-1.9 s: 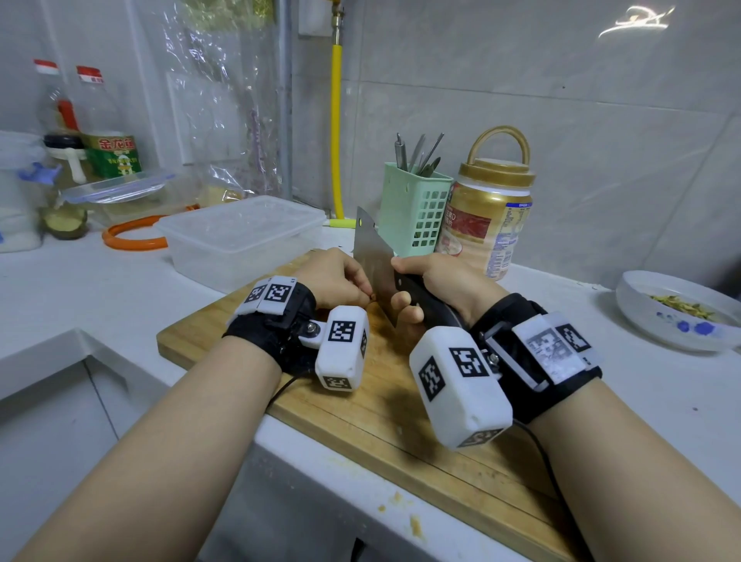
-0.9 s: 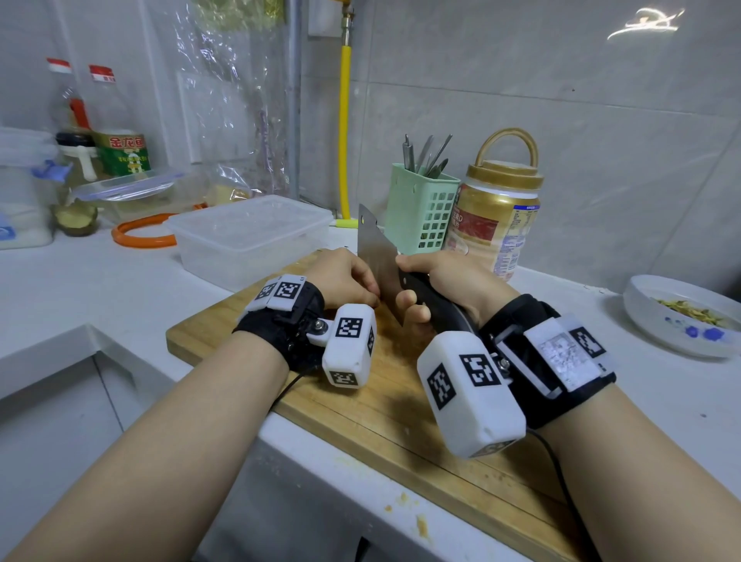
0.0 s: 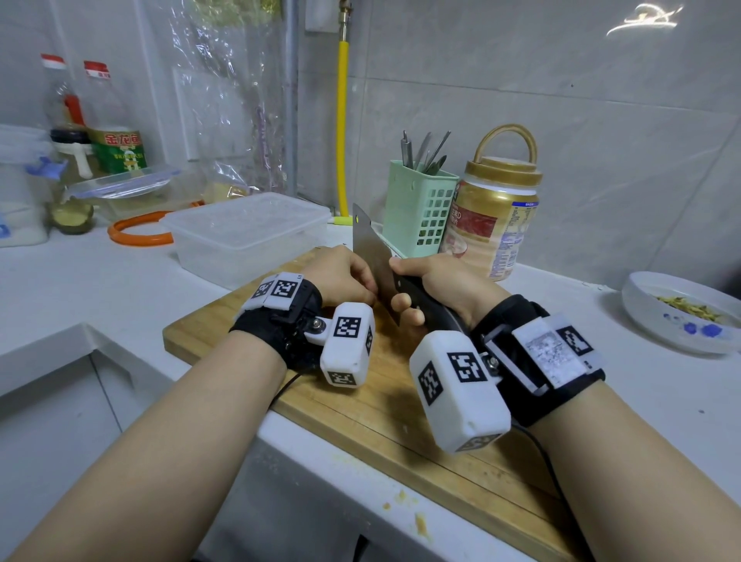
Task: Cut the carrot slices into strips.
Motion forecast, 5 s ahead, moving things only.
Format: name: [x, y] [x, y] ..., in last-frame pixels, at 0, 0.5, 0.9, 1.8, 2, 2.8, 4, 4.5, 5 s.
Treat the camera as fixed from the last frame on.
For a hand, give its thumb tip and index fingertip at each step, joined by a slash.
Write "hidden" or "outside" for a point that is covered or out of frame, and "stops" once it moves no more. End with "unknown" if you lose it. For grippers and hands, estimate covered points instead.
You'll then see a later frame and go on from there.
right hand: [389, 265]/[392, 288] [402, 260]/[404, 276] [403, 253]/[405, 272] [393, 261]/[401, 278] [389, 263]/[400, 282] [393, 264]/[402, 281] [388, 260]/[396, 279] [382, 265]/[389, 287] [385, 265]/[393, 284]

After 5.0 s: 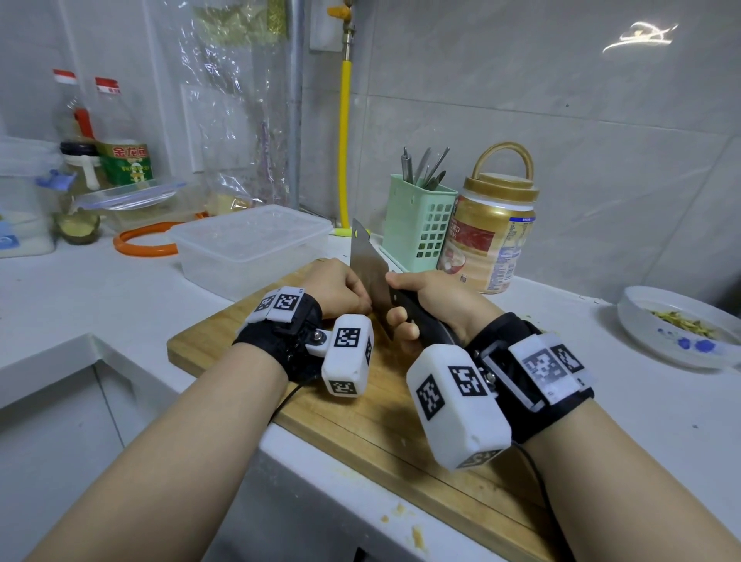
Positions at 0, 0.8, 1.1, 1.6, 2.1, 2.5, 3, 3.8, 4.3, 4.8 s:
steel cleaver with black handle: [376, 273] [426, 249] [443, 237] [458, 233] [460, 235] [467, 232] [463, 233] [421, 247] [402, 256] [403, 259]
short carrot piece: hidden [392, 307] [392, 307] [413, 311] [423, 302] [421, 304] [420, 307] [420, 307] hidden hidden
long carrot slice: hidden hidden [435, 333] [435, 333] [435, 333] [436, 329] [411, 291] [379, 310] [358, 314] [378, 338]
left hand: [364, 307]/[370, 308] [371, 295]/[373, 290] [378, 314]/[371, 304] [413, 328]/[408, 300] [427, 314]/[420, 300] [448, 312]/[423, 321] [419, 302]/[394, 310] [369, 313]/[373, 303] [328, 317]/[333, 300] [350, 310]/[356, 307]
right hand: [385, 280]/[392, 299] [436, 248]/[442, 260] [450, 240]/[455, 250] [466, 234]/[465, 247] [469, 234]/[464, 248] [477, 232]/[477, 247] [472, 233]/[469, 244] [428, 245]/[442, 264] [411, 257]/[427, 275] [413, 257]/[429, 276]

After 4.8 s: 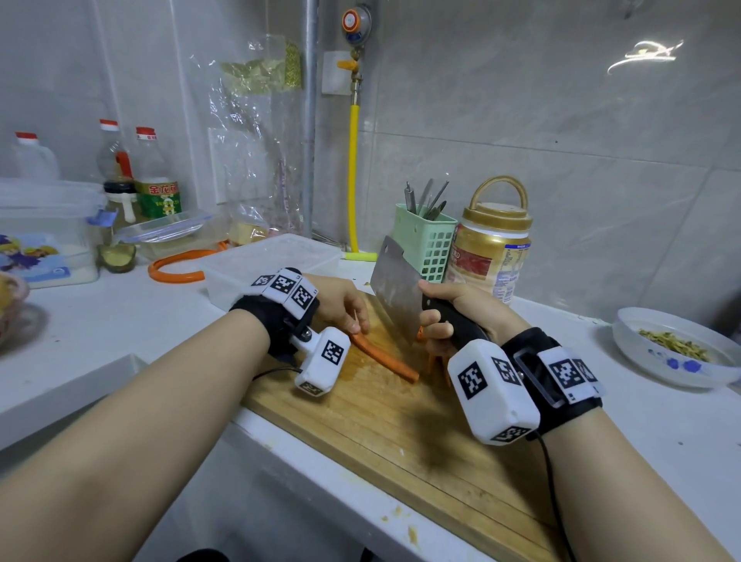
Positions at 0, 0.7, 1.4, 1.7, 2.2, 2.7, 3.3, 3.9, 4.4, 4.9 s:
steel cleaver with black handle: [403, 289] [389, 295] [386, 295] [380, 294] [379, 301] [379, 296] [372, 301] [374, 302] [362, 299] [393, 287]
long carrot slice: [383, 358] [383, 359] [375, 356] [368, 352] [368, 350] [369, 353] [370, 353] [371, 356] [373, 361] [371, 354]
left hand: [358, 332]/[363, 329] [363, 325]/[360, 330] [357, 334]/[357, 334] [352, 335]/[350, 332] [351, 337]/[351, 336] [348, 326]/[351, 318] [353, 336]/[352, 333] [352, 334]/[353, 332] [327, 328]/[325, 333] [352, 340]/[365, 323]
right hand: [412, 286]/[426, 304] [402, 284]/[411, 306] [399, 287]/[411, 307] [396, 283]/[403, 309] [392, 296]/[401, 316] [395, 290]/[402, 309] [385, 298]/[392, 318] [386, 300]/[392, 320] [377, 294]/[385, 312] [402, 287]/[413, 301]

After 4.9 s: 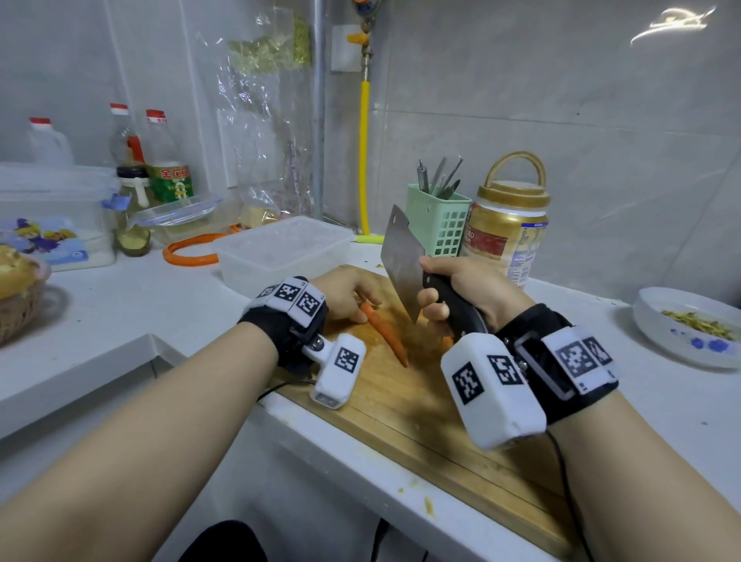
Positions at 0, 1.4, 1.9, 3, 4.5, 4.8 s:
steel cleaver with black handle: [408, 264] [388, 284] [385, 284] [377, 281] [372, 278] [372, 275]
long carrot slice: [386, 331] [366, 311] [364, 312] [363, 319] [360, 317] [362, 313]
left hand: [365, 320]/[378, 303] [367, 325]/[367, 336] [366, 329]/[370, 336] [361, 328]/[367, 341] [361, 324]/[367, 333] [364, 326]/[370, 333]
right hand: [416, 264]/[428, 278] [400, 280]/[406, 300] [398, 283]/[406, 304] [390, 287]/[399, 305] [386, 293]/[399, 314] [387, 294]/[399, 313]

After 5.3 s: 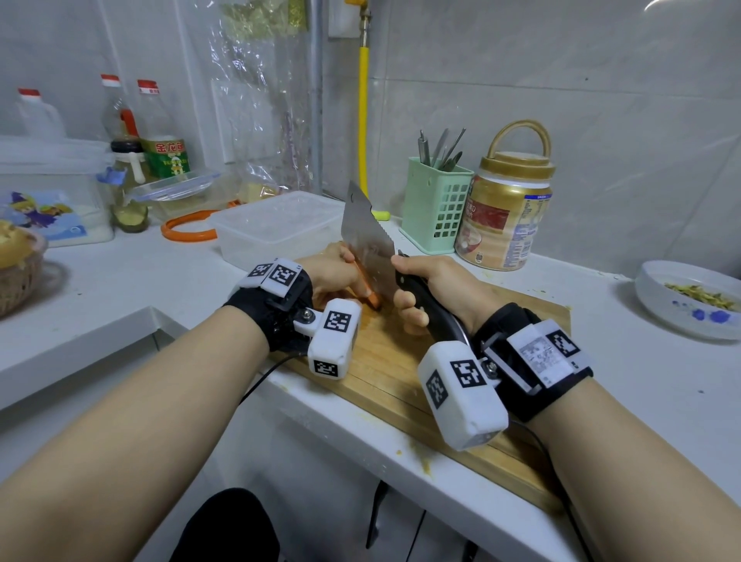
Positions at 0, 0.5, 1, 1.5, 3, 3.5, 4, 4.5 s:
steel cleaver with black handle: [374, 248] [370, 248] [372, 247] [386, 248] [407, 238] [416, 227] [421, 238] [415, 245]
long carrot slice: [365, 284] [361, 284] [359, 278] [370, 286] [366, 260] [386, 262] [386, 287] [394, 293]
left hand: [363, 300]/[355, 264] [360, 300]/[347, 267] [362, 294]/[368, 303] [374, 287]/[374, 304] [356, 259]/[351, 256] [381, 268]/[392, 259] [386, 286]/[379, 285] [384, 287]/[382, 297]
right hand: [389, 262]/[402, 284] [385, 265]/[399, 281] [388, 264]/[403, 281] [404, 263]/[413, 284] [424, 248]/[428, 268] [434, 239]/[433, 257] [434, 247]/[437, 266] [426, 255]/[428, 275]

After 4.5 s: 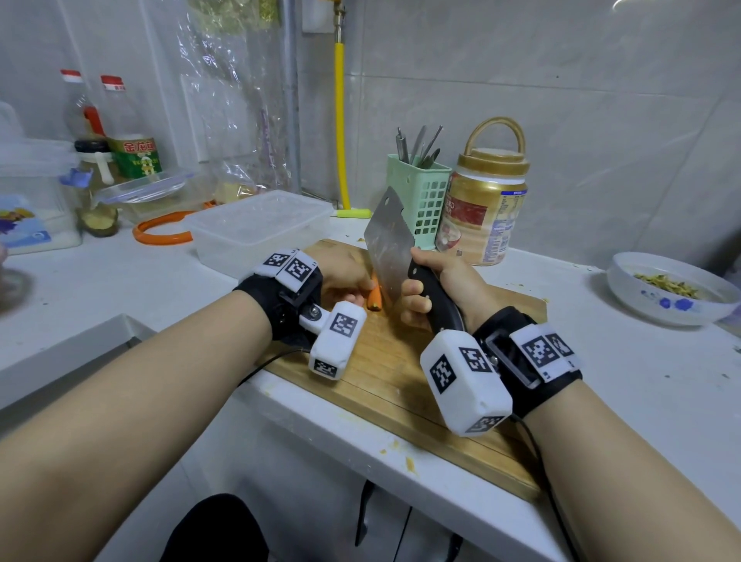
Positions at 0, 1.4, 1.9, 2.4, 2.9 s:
steel cleaver with black handle: [394, 243] [394, 252] [387, 247] [383, 244] [378, 239]
long carrot slice: [375, 292] hidden hidden [372, 276] [369, 273]
right hand: [406, 254]/[408, 273] [402, 253]/[403, 270] [391, 251]/[390, 268] [383, 252]/[382, 266] [378, 253]/[378, 263]

